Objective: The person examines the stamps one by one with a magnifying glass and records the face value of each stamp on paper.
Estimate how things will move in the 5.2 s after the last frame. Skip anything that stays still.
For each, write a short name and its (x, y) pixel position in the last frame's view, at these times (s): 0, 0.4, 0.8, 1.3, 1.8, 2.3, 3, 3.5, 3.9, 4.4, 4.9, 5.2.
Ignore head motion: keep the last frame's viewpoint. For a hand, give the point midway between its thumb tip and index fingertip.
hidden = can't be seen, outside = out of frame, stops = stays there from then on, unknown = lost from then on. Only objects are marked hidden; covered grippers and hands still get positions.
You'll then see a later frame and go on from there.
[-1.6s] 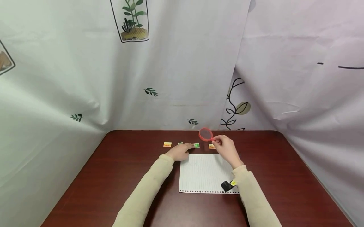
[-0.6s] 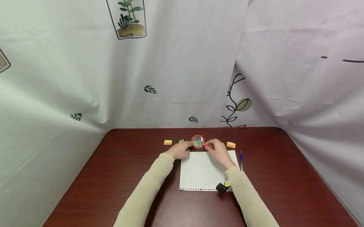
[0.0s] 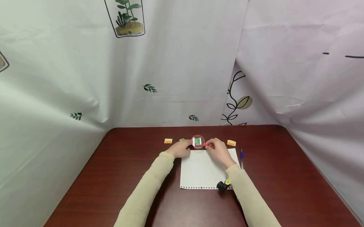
red magnifying glass: (201, 143) (201, 143) (206, 140) (219, 130) (240, 133) (258, 141) (264, 148) stops
left hand: (190, 147) (190, 147) (190, 147) (191, 147) (191, 147) (191, 147) (191, 147) (191, 147) (191, 148) (192, 151) (191, 160) (191, 163)
right hand: (204, 148) (205, 148) (209, 145) (224, 137) (245, 139) (263, 147) (270, 156) (269, 156) (270, 154) (257, 148) (241, 154) (240, 157)

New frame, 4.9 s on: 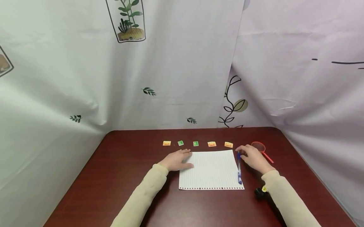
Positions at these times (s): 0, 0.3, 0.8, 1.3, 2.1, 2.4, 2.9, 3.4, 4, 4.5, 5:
blue ballpoint pen: (239, 167) (240, 168) (234, 168) (230, 167) (224, 160) (226, 161) (229, 143) (232, 146) (221, 150) (216, 152) (214, 153)
right hand: (238, 155) (237, 157) (237, 159) (235, 158) (231, 150) (229, 150) (226, 148) (218, 150) (209, 156) (204, 159) (203, 160)

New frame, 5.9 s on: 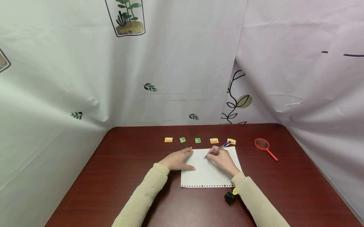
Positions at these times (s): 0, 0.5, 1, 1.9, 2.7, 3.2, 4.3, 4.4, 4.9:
blue ballpoint pen: (218, 149) (220, 148) (219, 149) (220, 148) (221, 148) (222, 146) (238, 149) (240, 153) (243, 159)
right hand: (206, 157) (208, 155) (209, 155) (209, 157) (208, 157) (208, 154) (227, 150) (229, 150) (238, 152)

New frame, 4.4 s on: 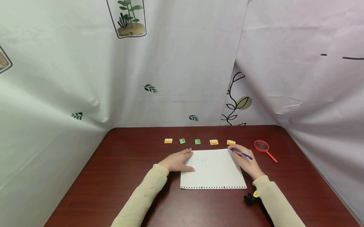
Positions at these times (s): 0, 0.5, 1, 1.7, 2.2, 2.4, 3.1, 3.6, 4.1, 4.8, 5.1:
blue ballpoint pen: (240, 154) (243, 160) (241, 166) (240, 168) (235, 170) stops
right hand: (229, 151) (237, 154) (238, 158) (236, 161) (235, 161) (235, 161) (236, 161) (242, 157) (265, 152) (271, 157) (270, 158)

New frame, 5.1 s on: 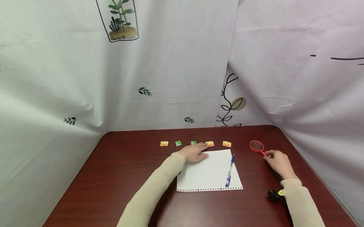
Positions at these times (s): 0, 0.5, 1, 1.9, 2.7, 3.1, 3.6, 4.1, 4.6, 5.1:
red magnifying glass: (259, 148) (258, 148) (250, 143) (221, 140) (215, 143) stops
right hand: (265, 158) (264, 157) (257, 152) (229, 147) (222, 150) stops

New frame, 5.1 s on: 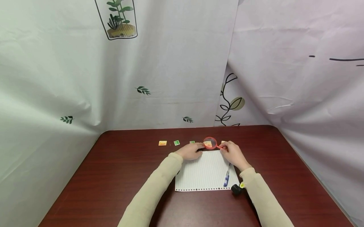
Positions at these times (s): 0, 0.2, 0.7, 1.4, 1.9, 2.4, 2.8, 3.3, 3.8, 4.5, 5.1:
red magnifying glass: (212, 144) (213, 144) (222, 139) (241, 135) (248, 139) (253, 143) (256, 144) (256, 145) (256, 145) (251, 144) (251, 144)
right hand: (219, 150) (221, 149) (229, 145) (247, 142) (254, 147) (259, 151) (262, 153) (261, 154) (260, 154) (261, 147) (247, 144)

